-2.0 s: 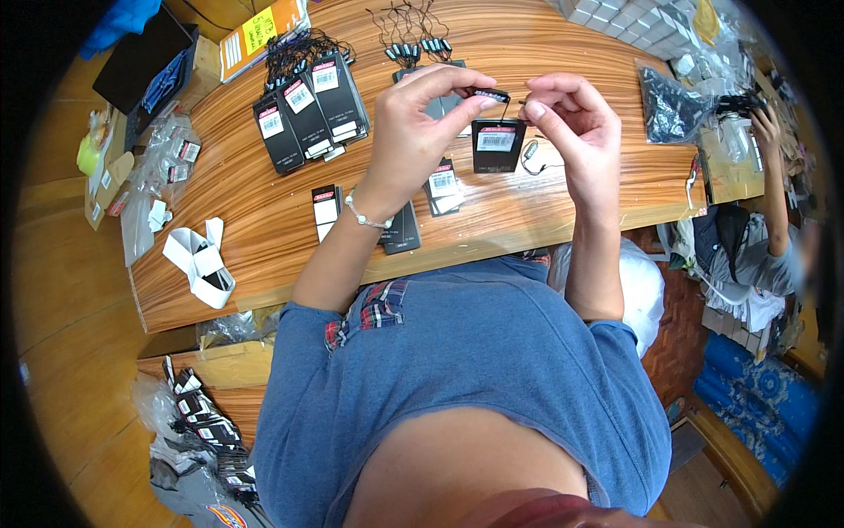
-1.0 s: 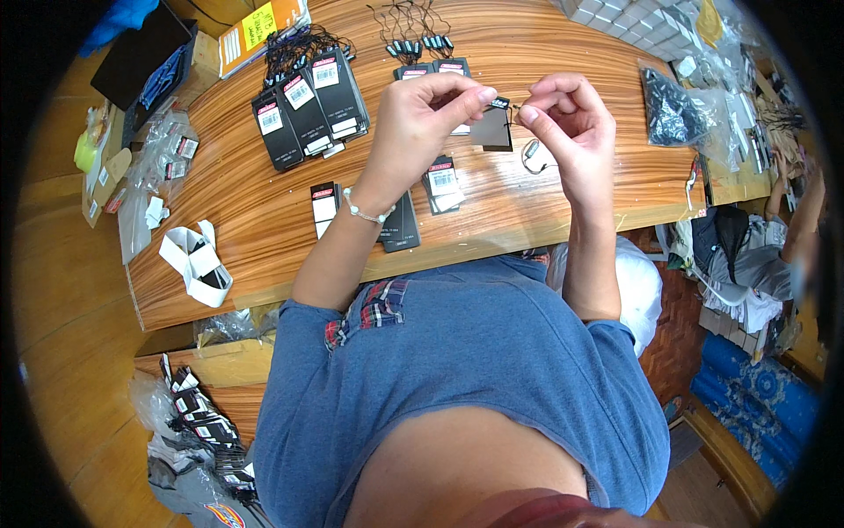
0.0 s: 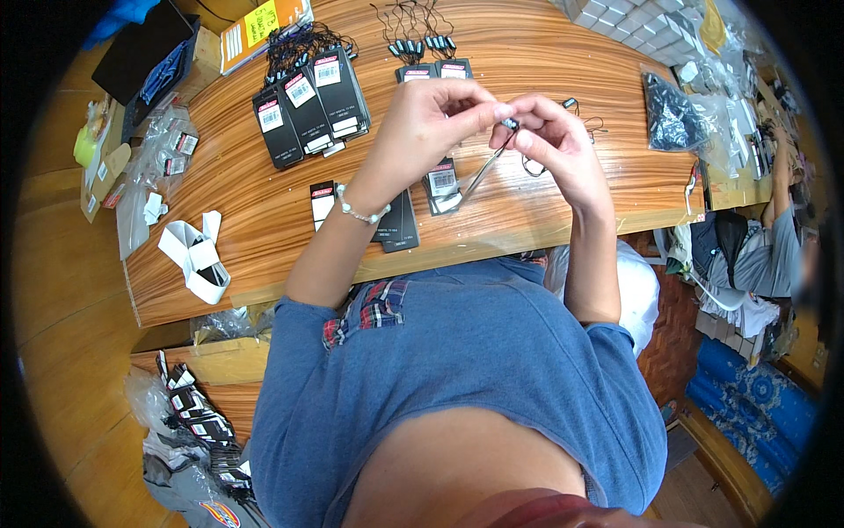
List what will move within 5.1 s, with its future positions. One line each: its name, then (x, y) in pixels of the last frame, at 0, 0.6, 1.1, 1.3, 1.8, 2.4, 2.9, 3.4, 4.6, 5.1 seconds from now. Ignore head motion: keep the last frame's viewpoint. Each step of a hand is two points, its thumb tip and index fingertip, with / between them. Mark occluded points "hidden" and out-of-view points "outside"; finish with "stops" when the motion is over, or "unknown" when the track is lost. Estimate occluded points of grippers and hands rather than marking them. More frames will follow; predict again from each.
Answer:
black hang tag set with barcode and cord: (483, 173) (506, 135) (469, 88) (466, 85) (458, 88) stops
black Dickies hang tag: (398, 222) (398, 222) (398, 222) (398, 222) (398, 222) (398, 222) (398, 222) (381, 204) (459, 193) (505, 187)
left hand: (500, 118)/(501, 120) (509, 119)/(511, 95) (454, 65)/(456, 48) (454, 69)/(455, 54) (446, 73)/(443, 58) (445, 108)/(433, 75) (410, 180)/(398, 154) (381, 198)/(369, 156) (447, 180)/(446, 155) (505, 173)/(513, 165)
right hand: (510, 138)/(502, 115) (562, 63)/(539, 74) outside outside outside outside (502, 171)/(498, 167) (448, 181)/(443, 151) (534, 146)/(534, 139) (559, 124)/(554, 123)

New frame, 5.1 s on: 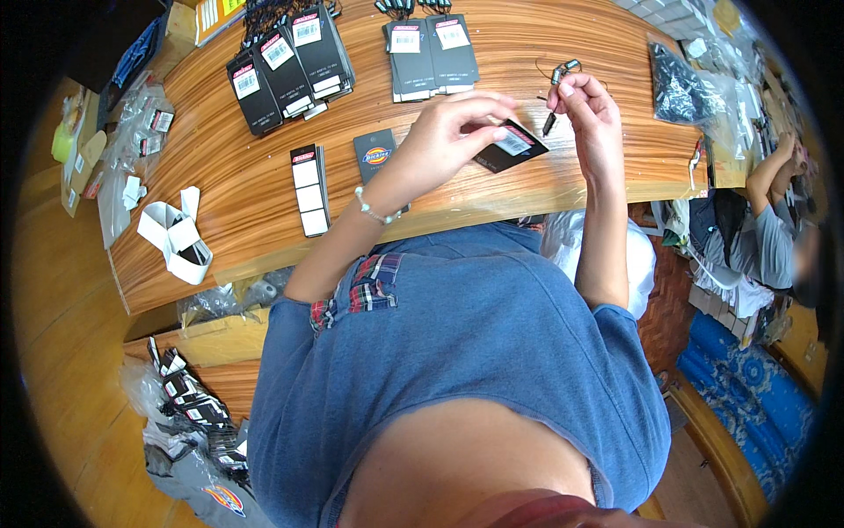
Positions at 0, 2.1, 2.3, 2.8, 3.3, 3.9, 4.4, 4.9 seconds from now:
black Dickies hang tag: (509, 147) (525, 79) (531, 83) (488, 34) (509, 115) (556, 129) (508, 134) (539, 131)
narrow black tag with white panels: (310, 190) (310, 190) (310, 190) (310, 190) (310, 190) (307, 193) (398, 125) (505, 109)
black cord with plastic seal: (550, 121) (507, 134) (523, 127) (512, 125) (572, 76) (593, 110) hidden hidden
left hand: (504, 132)/(513, 124) (513, 92)/(522, 74) (510, 94)/(524, 80) (512, 95)/(532, 86) (507, 96)/(523, 70) (309, 186)/(299, 145) (396, 100)/(384, 83) (503, 94)/(504, 74)
right hand: (564, 84)/(558, 82) (541, 83)/(559, 76) (545, 84)/(561, 76) (553, 77)/(546, 71) (645, 55)/(635, 44) (632, 91)/(628, 73) (530, 97)/(532, 84) (532, 93)/(543, 78)

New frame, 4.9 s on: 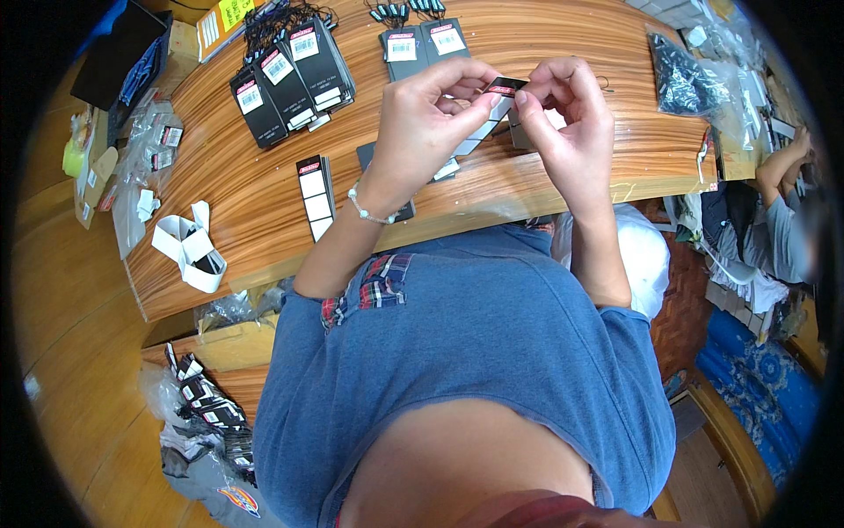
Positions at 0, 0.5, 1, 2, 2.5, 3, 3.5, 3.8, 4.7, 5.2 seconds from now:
black Dickies hang tag: (526, 133) (514, 127) (506, 134) (528, 110) (495, 105) (496, 114) (481, 130) (484, 129) (486, 134) (514, 105)
narrow black tag with white panels: (485, 115) (491, 99) (456, 71) hidden hidden hidden hidden hidden hidden hidden
black cord with plastic seal: hidden hidden (530, 96) (572, 84) (552, 71) (507, 79) (506, 80) (505, 90) (523, 78) (576, 43)
left hand: (495, 97)/(495, 77) (492, 101)/(501, 86) (497, 107)/(510, 106) (527, 119)/(516, 81) (499, 82)/(505, 71) (500, 71)/(500, 74) (495, 65)/(502, 71) (497, 73)/(506, 79) (504, 72)/(500, 42) (519, 105)/(515, 64)
right hand: (524, 95)/(533, 78) (517, 89)/(523, 71) (562, 63)/(551, 61) (623, 48)/(619, 47) (576, 64)/(567, 46) (539, 84)/(542, 45) (523, 97)/(525, 65) (517, 102)/(519, 74) (506, 85)/(495, 81) (569, 46)/(543, 51)

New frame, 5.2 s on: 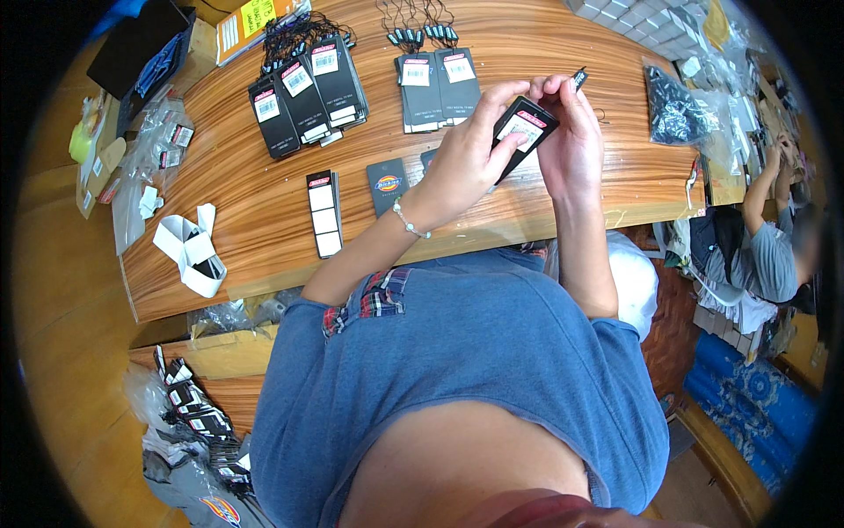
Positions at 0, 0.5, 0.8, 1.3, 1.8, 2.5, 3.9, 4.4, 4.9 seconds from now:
black Dickies hang tag: (520, 135) (441, 88) (419, 77) stops
black Dickies hang tag: (390, 191) (390, 191) (390, 191) (390, 191) (390, 191) (391, 200) (464, 167) (537, 151) (515, 167)
black cord with plastic seal: (579, 79) (461, 18) hidden hidden hidden hidden hidden hidden hidden
black cord with plastic seal: hidden hidden hidden hidden hidden hidden (576, 125) (564, 110) (551, 115)
left hand: (524, 135)/(522, 97) (438, 69)/(426, 44) (418, 69)/(404, 50) (415, 77)/(404, 44) (359, 150)/(336, 108) (389, 198)/(373, 159) (454, 156)/(457, 141) (539, 144)/(551, 138) (519, 157)/(528, 150)
right hand: (572, 82)/(549, 86) outside outside outside outside (444, 163)/(436, 138) (582, 105)/(583, 109) (580, 105)/(570, 95) (628, 106)/(613, 79)

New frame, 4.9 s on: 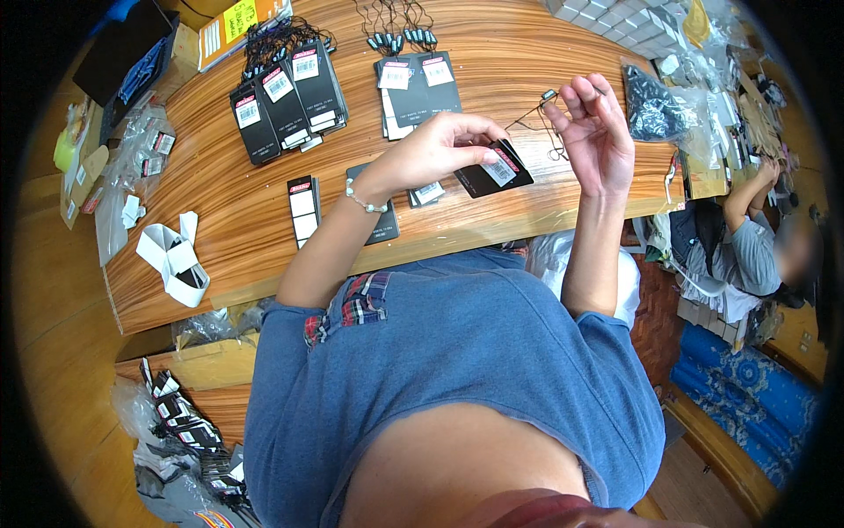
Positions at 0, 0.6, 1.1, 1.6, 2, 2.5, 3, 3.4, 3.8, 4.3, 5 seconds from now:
black Dickies hang tag: (494, 168) (481, 101) (479, 109) (478, 99) (476, 101) (452, 62) (488, 103) (454, 84) (490, 131) (533, 120) (512, 146)
black cord with plastic seal: (530, 116) (513, 144) (495, 154) (493, 151) (496, 132) (481, 130) (493, 141) (492, 143) (519, 118) (547, 104) (548, 128)
left hand: (499, 158)/(507, 151) (475, 93)/(470, 72) (479, 98)/(475, 78) (479, 105)/(481, 89) (480, 106)/(484, 90) (480, 106)/(493, 94) (482, 121)/(501, 116) (479, 125)/(495, 117) (485, 138)/(500, 132) (394, 144)/(390, 117) (296, 186)/(286, 168)
right hand: (607, 106)/(592, 79) (524, 101)/(536, 85) (502, 99)/(513, 80) (500, 104)/(507, 80) (499, 99)/(510, 79) (515, 92)/(505, 81) (526, 86)/(519, 87) (505, 107)/(508, 111) (549, 77)/(542, 77) (588, 84)/(589, 65) (575, 102)/(579, 85)

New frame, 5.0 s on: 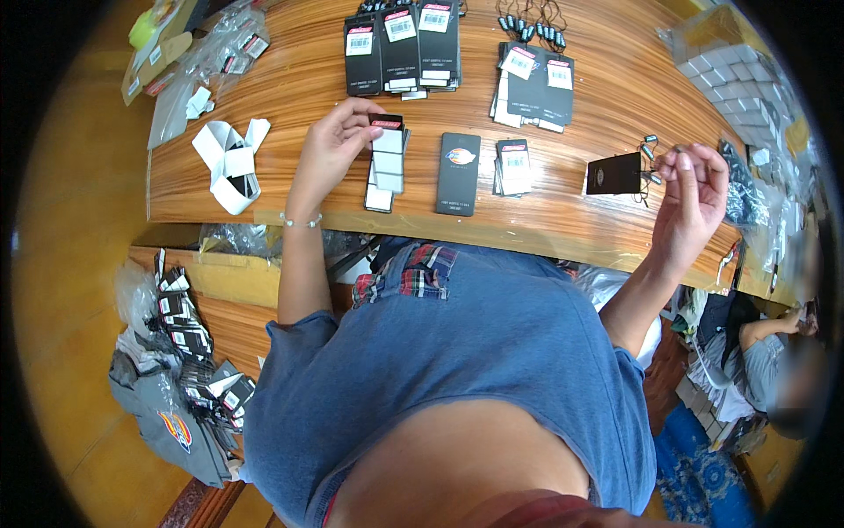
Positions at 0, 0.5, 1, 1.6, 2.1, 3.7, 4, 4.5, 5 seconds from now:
black Dickies hang tag: (613, 174) (592, 166) (597, 171) (596, 163) (599, 162) (598, 151) (599, 151) (579, 149) (588, 137)
narrow black tag with white panels: (386, 153) (640, 152) (629, 156) (642, 138) (666, 136) hidden hidden hidden hidden
black cord with plastic seal: (651, 172) hidden hidden hidden hidden (614, 144) (612, 128) (617, 116) (622, 116)
left hand: (388, 130)/(382, 109) (601, 120)/(605, 97) (609, 130)/(613, 109) (608, 133)/(617, 114) (618, 134)/(630, 127) (614, 141)/(605, 122) (616, 146)/(613, 126) (613, 109)/(602, 113) (618, 111)/(610, 117)
right hand: (683, 159)/(692, 145) (630, 130)/(635, 128) (632, 130)/(641, 132) (633, 124)/(645, 125) (635, 132)/(651, 115) (719, 140)/(713, 130) (715, 142)/(710, 130) (633, 128)/(643, 118) (625, 128)/(637, 124)

